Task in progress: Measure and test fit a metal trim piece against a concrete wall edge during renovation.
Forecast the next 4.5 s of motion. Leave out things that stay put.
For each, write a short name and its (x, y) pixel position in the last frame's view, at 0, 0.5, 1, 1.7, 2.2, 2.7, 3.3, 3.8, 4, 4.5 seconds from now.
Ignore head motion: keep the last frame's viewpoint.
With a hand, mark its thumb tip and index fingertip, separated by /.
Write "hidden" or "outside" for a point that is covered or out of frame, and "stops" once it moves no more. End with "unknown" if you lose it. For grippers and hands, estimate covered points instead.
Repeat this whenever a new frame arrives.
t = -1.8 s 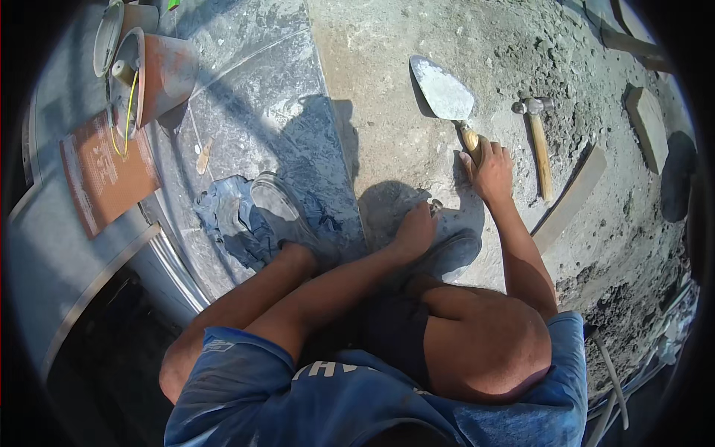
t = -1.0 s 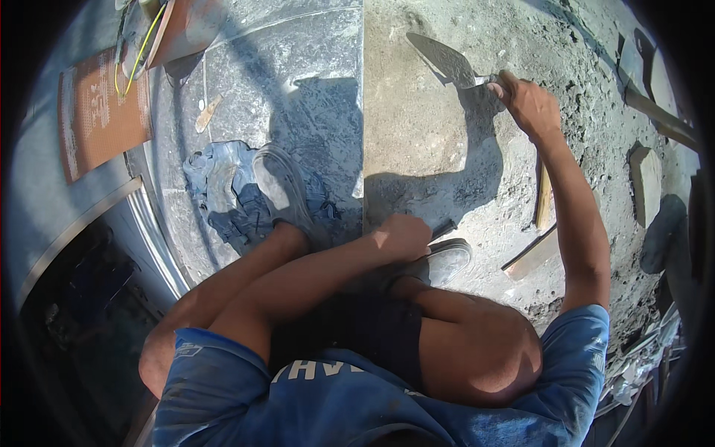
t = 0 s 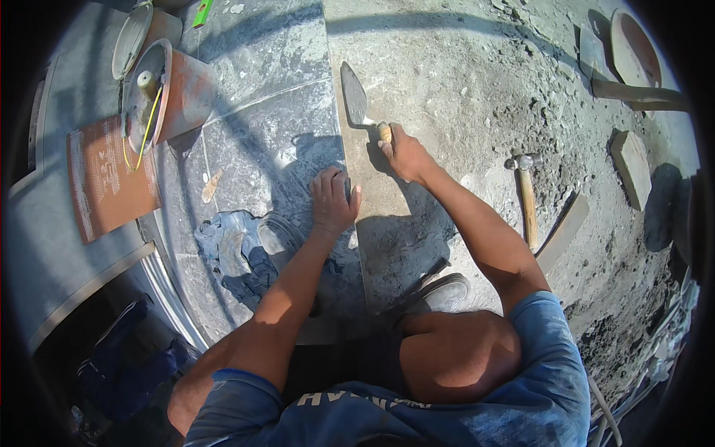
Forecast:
pointed trowel with wooden handle: (360, 108) (351, 147) (365, 185) (424, 174) (479, 169) (494, 182) stops
long gray tile trim strip: (564, 231) (564, 231) (564, 231) (564, 231) (564, 231) (555, 243) (485, 198) (351, 146) (354, 165) (354, 173)
left hand: (356, 189)/(345, 173) (347, 188)/(340, 173) (311, 161)/(306, 149) (292, 127)/(285, 112) (299, 161)/(299, 141) (240, 167)/(245, 142) (300, 97)/(319, 67) (363, 110)/(358, 91) (350, 117)/(345, 95) (348, 105)/(347, 80)
right hand: (381, 142)/(392, 132) (369, 181)/(380, 161) (389, 216)/(397, 195) (434, 215)/(448, 198) (481, 200)/(495, 190) (535, 253)/(543, 260) (488, 224)/(502, 228) (349, 175)/(357, 177) (374, 191)/(378, 196) (363, 226)/(371, 235)

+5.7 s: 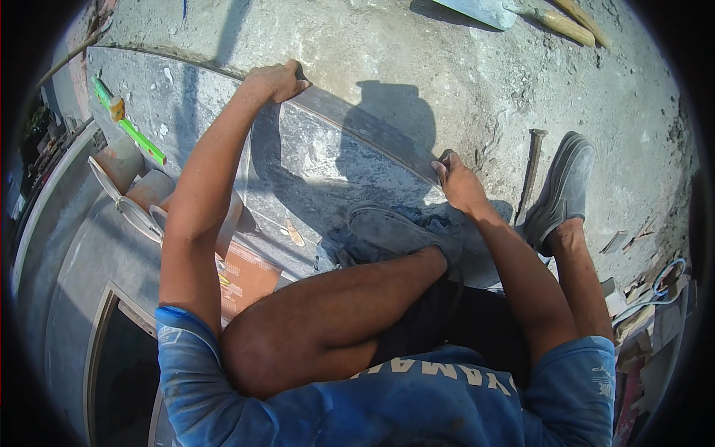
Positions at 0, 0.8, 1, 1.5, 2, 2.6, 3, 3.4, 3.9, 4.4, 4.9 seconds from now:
long gray tile trim strip: (363, 126) (363, 126) (362, 127) (367, 124) (371, 131) (366, 133) (362, 118) (363, 120) (354, 117) (384, 134) (375, 138)
left hand: (309, 81)/(288, 69) (308, 83)/(290, 72) (309, 82)/(291, 70) (306, 85)/(293, 73) (315, 107)/(318, 92) (354, 144)/(362, 131) (370, 159)/(385, 146) (379, 166)/(392, 154) (386, 168)/(396, 156) (336, 96)/(319, 78) (304, 94)/(283, 76)
right hand: (435, 162)/(446, 164) (436, 164)/(446, 165) (436, 164)/(448, 165) (440, 163)/(449, 161) (443, 180)/(447, 159) (420, 180)/(423, 155) (432, 155)/(447, 158) (429, 158)/(438, 160) (433, 158)/(442, 161) (429, 167)/(438, 179) (432, 169)/(440, 170)

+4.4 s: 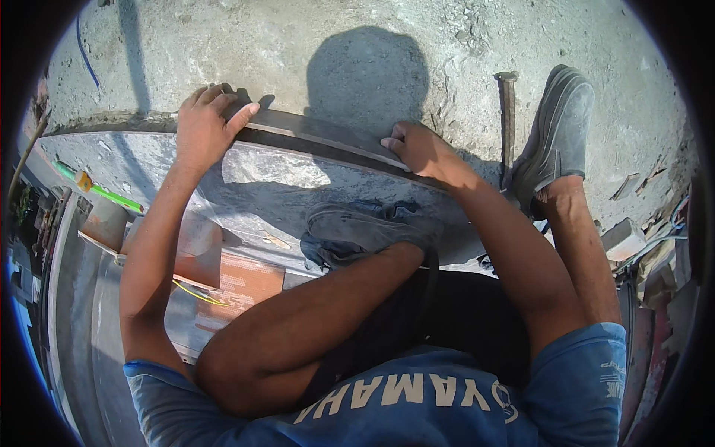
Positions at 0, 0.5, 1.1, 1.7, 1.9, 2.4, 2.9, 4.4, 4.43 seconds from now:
long gray tile trim strip: (313, 131) (307, 136) (310, 135) (315, 136) (312, 137) (304, 135) (296, 126) (310, 136) (309, 137)
left hand: (251, 106)/(231, 92) (228, 111)/(205, 99) (232, 110)/(203, 113) (232, 110)/(203, 113) (232, 113)/(206, 107) (271, 144)/(267, 118) (329, 174)/(328, 154) (236, 136)/(214, 111) (235, 137)/(212, 111)
right hand: (386, 144)/(401, 153) (390, 145)/(401, 143) (403, 150)/(411, 147) (392, 166)/(408, 154) (391, 168)/(406, 154) (393, 167)/(404, 150) (395, 169)/(411, 148) (384, 174)/(396, 137) (384, 174)/(396, 139)

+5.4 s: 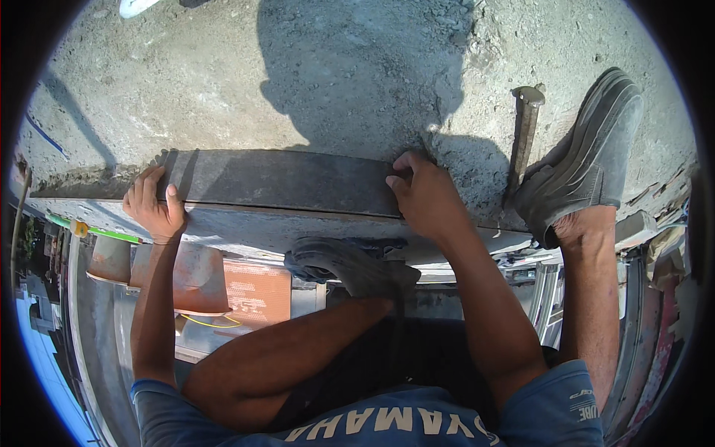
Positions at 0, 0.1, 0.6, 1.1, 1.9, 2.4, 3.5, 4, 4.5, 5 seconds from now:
long gray tile trim strip: (285, 182) (283, 182) (290, 183) (264, 159) (167, 52) stops
blue denim rag: (304, 266) (304, 266) (304, 266) (304, 266) (304, 266) hidden (412, 254) (464, 245) stops
left hand: (173, 182)/(162, 165) (170, 183)/(161, 167) (166, 182)/(160, 169) (160, 167)/(148, 151) (283, 195)/(271, 173) (301, 181)/(276, 163) (389, 276)/(364, 242) (275, 193)/(229, 200) (270, 200)/(239, 200) (255, 255)/(236, 261)
right hand: (394, 180)/(401, 171) (393, 185)/(398, 175) (388, 192)/(394, 178) (380, 193)/(395, 168) (335, 101)/(360, 70) (403, 186)/(427, 159) unknown

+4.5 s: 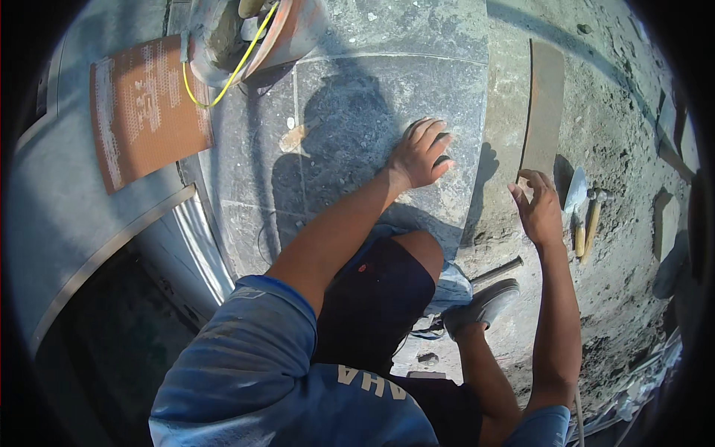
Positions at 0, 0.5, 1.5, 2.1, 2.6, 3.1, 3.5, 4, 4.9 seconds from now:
hammer with wooden handle: (593, 221) (591, 217) (521, 277) hidden hidden hidden hidden hidden hidden
small flat metal piece with a hole: (294, 137) (294, 137) hidden (293, 134) (281, 124) (454, 212) (447, 222) (449, 225) (458, 238)
left hand: (447, 159)/(447, 134) (410, 148)/(415, 133) (499, 278)/(503, 267) (317, 141)/(310, 126) (310, 136)/(306, 132) (486, 215)/(488, 207) (475, 221)/(477, 212) (477, 223)/(479, 218) (487, 228)/(490, 224)
right hand: (517, 190)/(527, 179) (567, 238)/(585, 231) (515, 291)/(519, 280) unknown

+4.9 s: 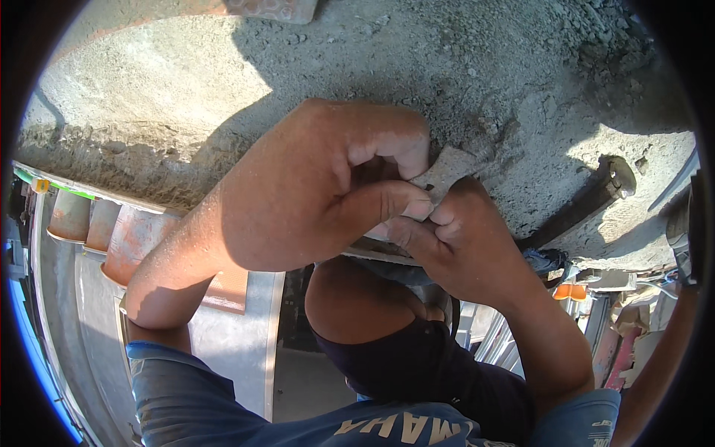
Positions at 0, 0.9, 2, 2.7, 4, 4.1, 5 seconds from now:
small flat metal piece with a hole: (430, 187) (413, 200) (425, 278) (402, 180) (402, 172) (407, 180) (388, 166)
left hand: (402, 195)/(389, 185) (391, 224)/(378, 216) (402, 272)/(399, 257) (388, 184)/(375, 174) (386, 178)/(369, 170) (387, 183)/(369, 173) (372, 180)/(354, 169)
right hand: (377, 227)/(397, 222) (364, 246)/(380, 227) (387, 266)/(392, 251) (376, 227)/(375, 207) (364, 229)/(360, 208) (365, 232)/(361, 212) (346, 226)/(337, 202)

